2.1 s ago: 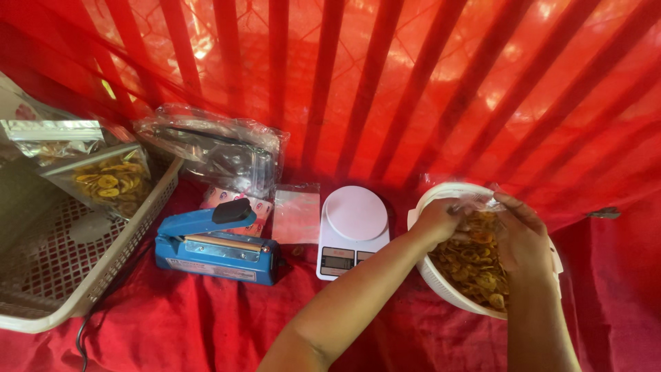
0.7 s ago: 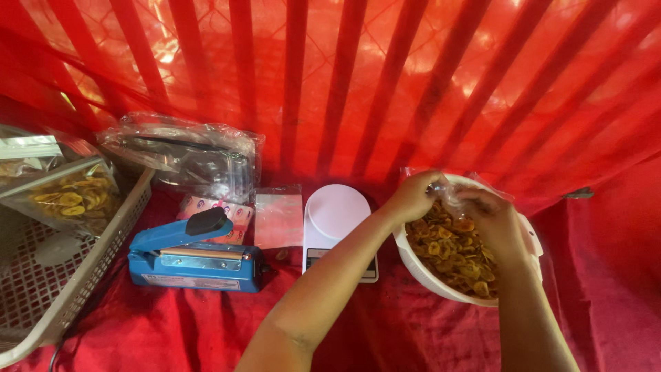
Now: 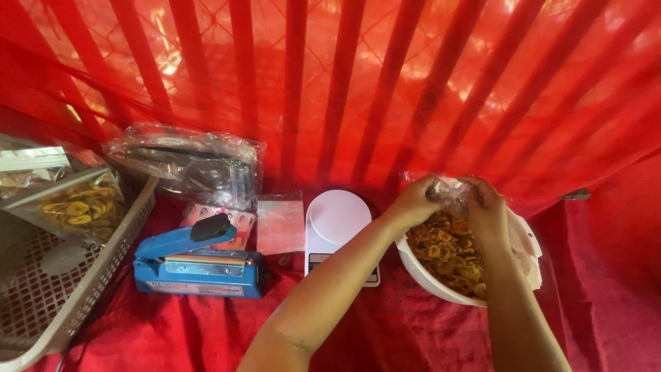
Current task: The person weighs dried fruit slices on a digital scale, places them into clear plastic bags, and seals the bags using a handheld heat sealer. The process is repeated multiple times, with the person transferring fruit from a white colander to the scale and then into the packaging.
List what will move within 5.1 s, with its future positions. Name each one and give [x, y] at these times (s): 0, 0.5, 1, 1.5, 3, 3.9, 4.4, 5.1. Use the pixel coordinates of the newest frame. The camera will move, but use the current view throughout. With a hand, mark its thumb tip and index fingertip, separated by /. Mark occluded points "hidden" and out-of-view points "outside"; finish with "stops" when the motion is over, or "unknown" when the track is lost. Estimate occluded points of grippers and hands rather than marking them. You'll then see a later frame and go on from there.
crumpled clear plastic bag: [450, 190] [443, 178] [394, 171] hidden [382, 209] stops
small clear chip packet: hidden hidden [502, 186] [488, 185] [468, 203] [465, 212] [466, 200] [397, 189]
left hand: [448, 202]/[445, 186] [436, 188]/[432, 183] [389, 173]/[380, 162] [425, 195]/[423, 178] [465, 201]/[462, 197] [444, 199]/[444, 200] [434, 188]/[449, 189] [360, 205]/[358, 196]
right hand: [470, 191]/[461, 180] [454, 196]/[455, 178] [504, 189]/[514, 179] [503, 183]/[505, 182] [481, 193]/[476, 197] [484, 207]/[487, 208] [471, 205]/[466, 195] [399, 184]/[399, 180]

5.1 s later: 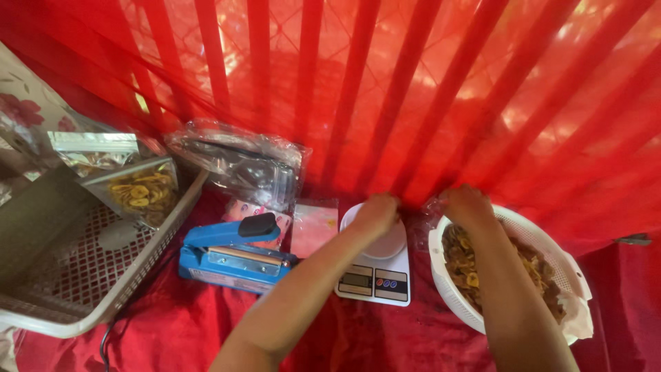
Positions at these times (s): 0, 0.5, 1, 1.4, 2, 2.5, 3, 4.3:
small clear chip packet: [435, 206] [415, 210] [407, 208] hidden hidden hidden hidden hidden
small flat clear plastic bag: [314, 226] [314, 226] [314, 226] [314, 226] [314, 226] [314, 226] [314, 226] [386, 211]
left hand: [395, 218]/[393, 209] [375, 196]/[381, 190] [335, 209]/[332, 209] [396, 194]/[400, 194] [383, 185]/[382, 172] [344, 223]/[347, 219] [356, 221]/[354, 215] [387, 220]/[380, 220]
right hand: [438, 201]/[437, 197] [419, 202]/[423, 197] [405, 219]/[407, 214] [302, 275]/[301, 268] [442, 228]/[439, 221] [314, 257]/[313, 248] [311, 257]/[311, 242] [400, 212]/[405, 207]

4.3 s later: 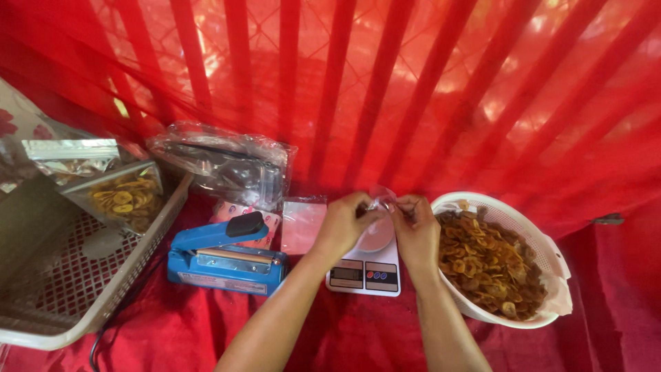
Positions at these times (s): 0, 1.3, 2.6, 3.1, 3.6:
small flat clear plastic bag: [380, 207] [415, 211] [401, 208] [400, 215] [395, 209]
handful of dried fruit slices: hidden hidden [484, 228] [424, 212] [422, 212]
left hand: [381, 215]/[374, 215] [422, 232]/[428, 203] [412, 217]/[417, 200] [418, 232]/[412, 208] [413, 224]/[412, 197]
right hand: [393, 207]/[399, 201] [454, 218]/[447, 212] [482, 224]/[479, 218] [428, 219]/[429, 204] [430, 211]/[433, 204]

